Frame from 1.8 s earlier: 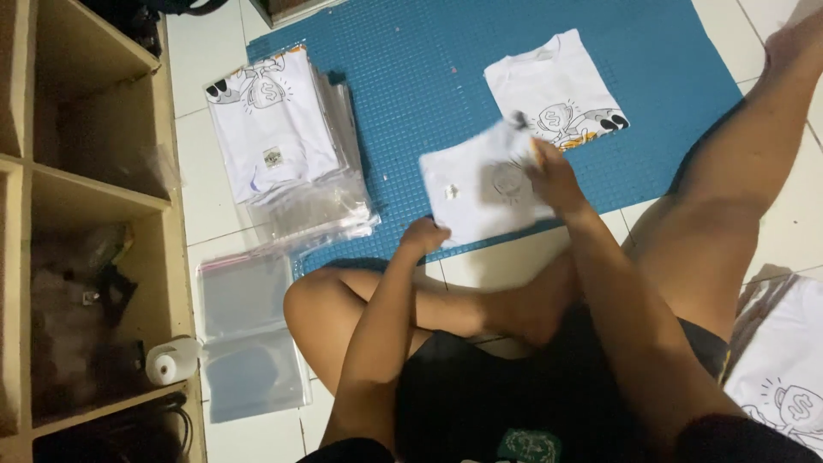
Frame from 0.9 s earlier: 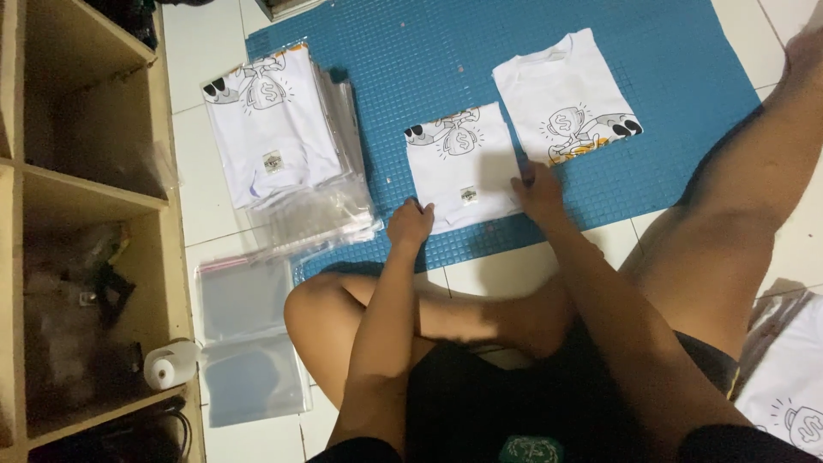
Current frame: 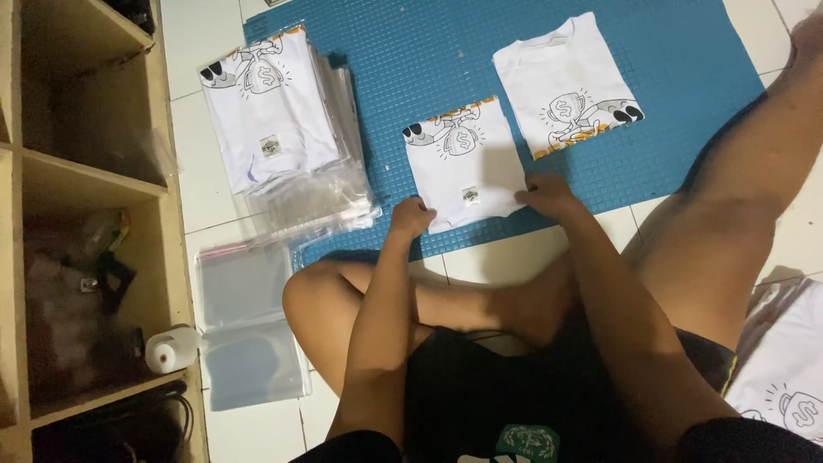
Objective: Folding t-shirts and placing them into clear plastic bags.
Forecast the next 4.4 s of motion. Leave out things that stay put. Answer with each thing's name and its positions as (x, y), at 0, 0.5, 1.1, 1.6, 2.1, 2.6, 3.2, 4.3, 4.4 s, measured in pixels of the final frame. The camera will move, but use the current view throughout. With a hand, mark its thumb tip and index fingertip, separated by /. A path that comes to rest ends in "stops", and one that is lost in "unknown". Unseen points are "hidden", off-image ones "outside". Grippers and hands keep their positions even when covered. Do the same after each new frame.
left hand: (430, 214)/(424, 216) (436, 207)/(424, 221) (414, 159)/(414, 164) (404, 142)/(409, 149) (407, 146)/(391, 131) (442, 160)/(424, 137) (437, 195)/(416, 179) (443, 206)/(430, 206) (444, 202)/(431, 206)
right hand: (517, 193)/(527, 196) (515, 186)/(532, 197) (503, 130)/(508, 126) (498, 109)/(502, 114) (499, 107)/(513, 86) (473, 144)/(479, 112) (499, 178)/(510, 154) (515, 196)/(528, 183) (507, 189)/(523, 177)

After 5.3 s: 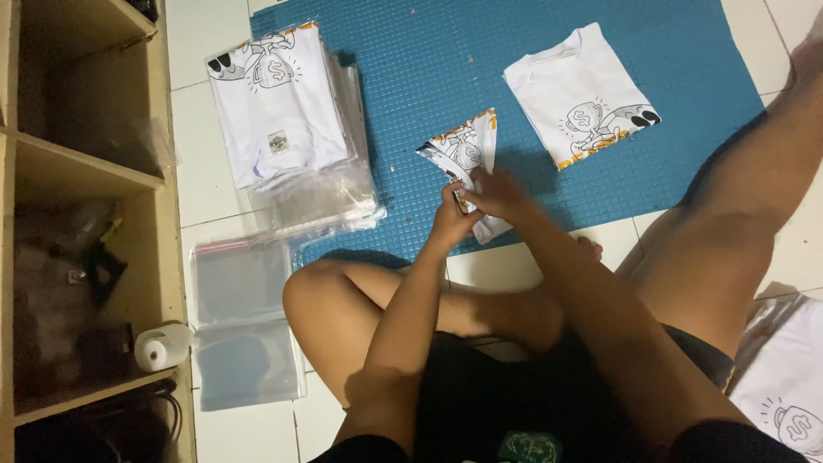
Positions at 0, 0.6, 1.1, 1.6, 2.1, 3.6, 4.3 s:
folded white t-shirt with cartoon print: (475, 165) (468, 163) (472, 163) (472, 163) (469, 159) (513, 151) (515, 147)
clear plastic bag: (240, 280) (240, 280) (240, 280) (240, 280) (241, 277) (417, 56) (460, 161)
left hand: (483, 209)/(460, 188) (466, 208)/(454, 185) (386, 199)/(398, 196) (296, 277)/(271, 265) (271, 274)/(271, 275) (421, 99)/(378, 99) (511, 192)/(502, 207)
right hand: (459, 194)/(473, 181) (468, 178)/(478, 176) (469, 186)/(479, 179) (472, 185)/(480, 182) (467, 182)/(479, 178) (504, 172)/(519, 168) (504, 166)/(522, 165)

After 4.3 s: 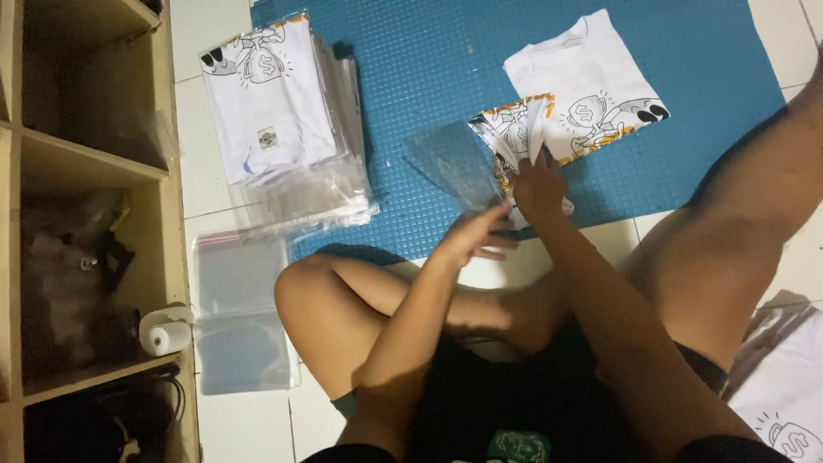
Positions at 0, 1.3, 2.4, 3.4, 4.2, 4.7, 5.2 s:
folded white t-shirt with cartoon print: (519, 149) (521, 152) (521, 150) (522, 152) (530, 157) (493, 221) (494, 212)
clear plastic bag: (457, 167) (438, 107) (422, 87) (419, 62) (416, 123) (421, 127) (429, 125)
left hand: (510, 199)/(504, 212) (371, 109)/(375, 109) (413, 98)/(388, 82) (407, 84)/(389, 68) (439, 193)/(418, 166) (440, 196)/(429, 173) (439, 198)/(447, 178)
right hand: (508, 169)/(526, 168) (510, 172)/(527, 170) (509, 170)/(525, 168) (516, 175)/(526, 167) (533, 181)/(548, 172) (511, 233)/(500, 224) (508, 220)/(506, 203)

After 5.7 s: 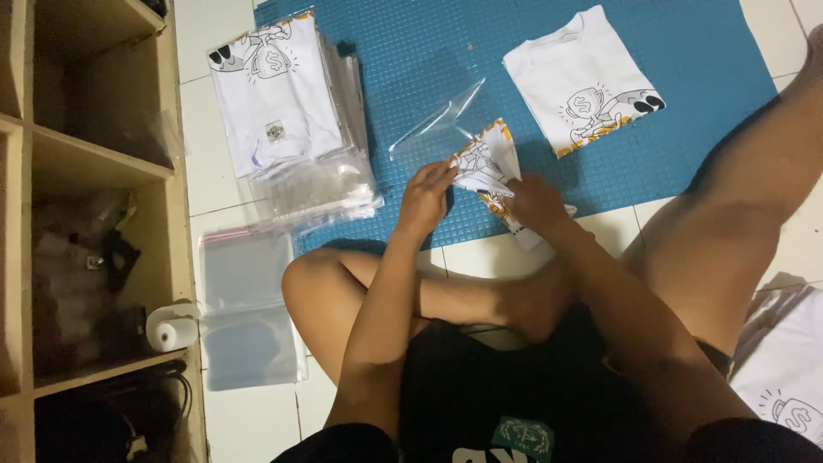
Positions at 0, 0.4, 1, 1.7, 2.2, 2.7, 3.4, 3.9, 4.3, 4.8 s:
folded white t-shirt with cartoon print: (499, 177) (494, 166) (498, 163) (472, 195) (484, 187) (492, 182) (500, 169) (485, 169) (478, 187) (480, 158)
clear plastic bag: (435, 113) (463, 130) (468, 133) (461, 172) (453, 160) (460, 126) (467, 124) (475, 140) (490, 179) (495, 157)
left hand: (442, 181)/(460, 168) (480, 190)/(485, 168) (497, 198)/(498, 188) (422, 160)/(445, 155) (435, 162)/(449, 157) (476, 177)/(456, 141) (493, 195)/(483, 153) (499, 184)/(456, 137) (478, 179)/(443, 142) (478, 181)/(435, 154)
right hand: (503, 196)/(509, 188) (498, 195)/(501, 183) (501, 182)/(507, 183) (478, 205)/(483, 208) (487, 193)/(486, 204) (493, 180)/(487, 191) (509, 163)/(489, 168) (517, 158)/(492, 136) (465, 204)/(472, 183) (485, 199)/(477, 162)

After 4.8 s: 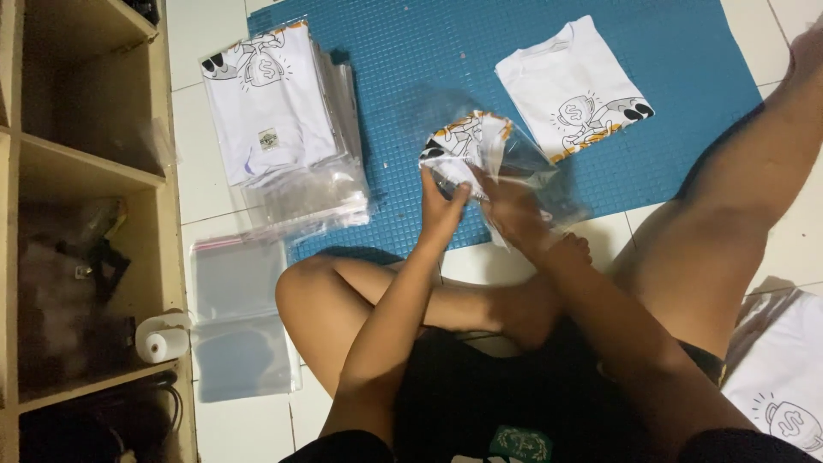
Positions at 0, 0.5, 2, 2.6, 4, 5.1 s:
folded white t-shirt with cartoon print: (476, 162) (497, 150) (462, 177) (483, 164) (468, 194) (463, 192)
clear plastic bag: (491, 161) (498, 155) (475, 184) (492, 173) (473, 196) (471, 195)
left hand: (474, 185)/(431, 157) (479, 197)/(475, 214) (438, 182)/(472, 189) (476, 191)/(476, 205) (409, 170)/(454, 169) (412, 172)/(454, 169)
right hand: (482, 203)/(473, 166) (495, 160)/(509, 147) (476, 199)/(466, 172) (498, 181)/(483, 165) (490, 186)/(481, 158) (467, 188)/(488, 158)

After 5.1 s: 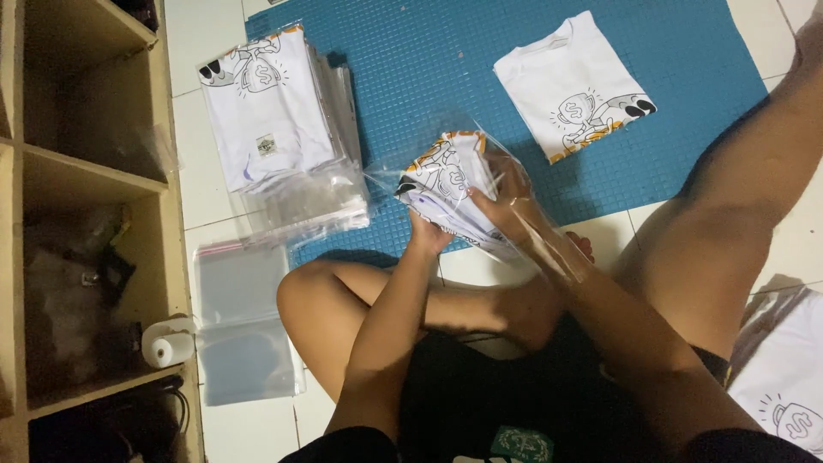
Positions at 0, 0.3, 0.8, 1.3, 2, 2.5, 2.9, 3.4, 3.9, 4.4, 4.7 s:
folded white t-shirt with cartoon print: (460, 193) (468, 197) (468, 197) (471, 197) (475, 196) (476, 196) (483, 194) (480, 194) (474, 197) (472, 192) (473, 190)
left hand: (410, 174)/(452, 170) (412, 175)/(452, 171) (413, 178)/(451, 173) (412, 177)/(449, 171) (418, 177)/(451, 172) (455, 174)/(434, 178) (439, 180)/(435, 187) (437, 173)/(426, 188) (443, 176)/(430, 187) (438, 182)/(435, 191) (438, 181)/(434, 189)
right hand: (464, 189)/(485, 159) (461, 180)/(474, 159) (473, 173)/(476, 134) (478, 183)/(481, 145) (479, 177)/(495, 141) (469, 200)/(474, 167) (459, 205)/(470, 164) (436, 212)/(434, 191) (454, 202)/(456, 165) (447, 185)/(476, 156) (441, 177)/(473, 132)

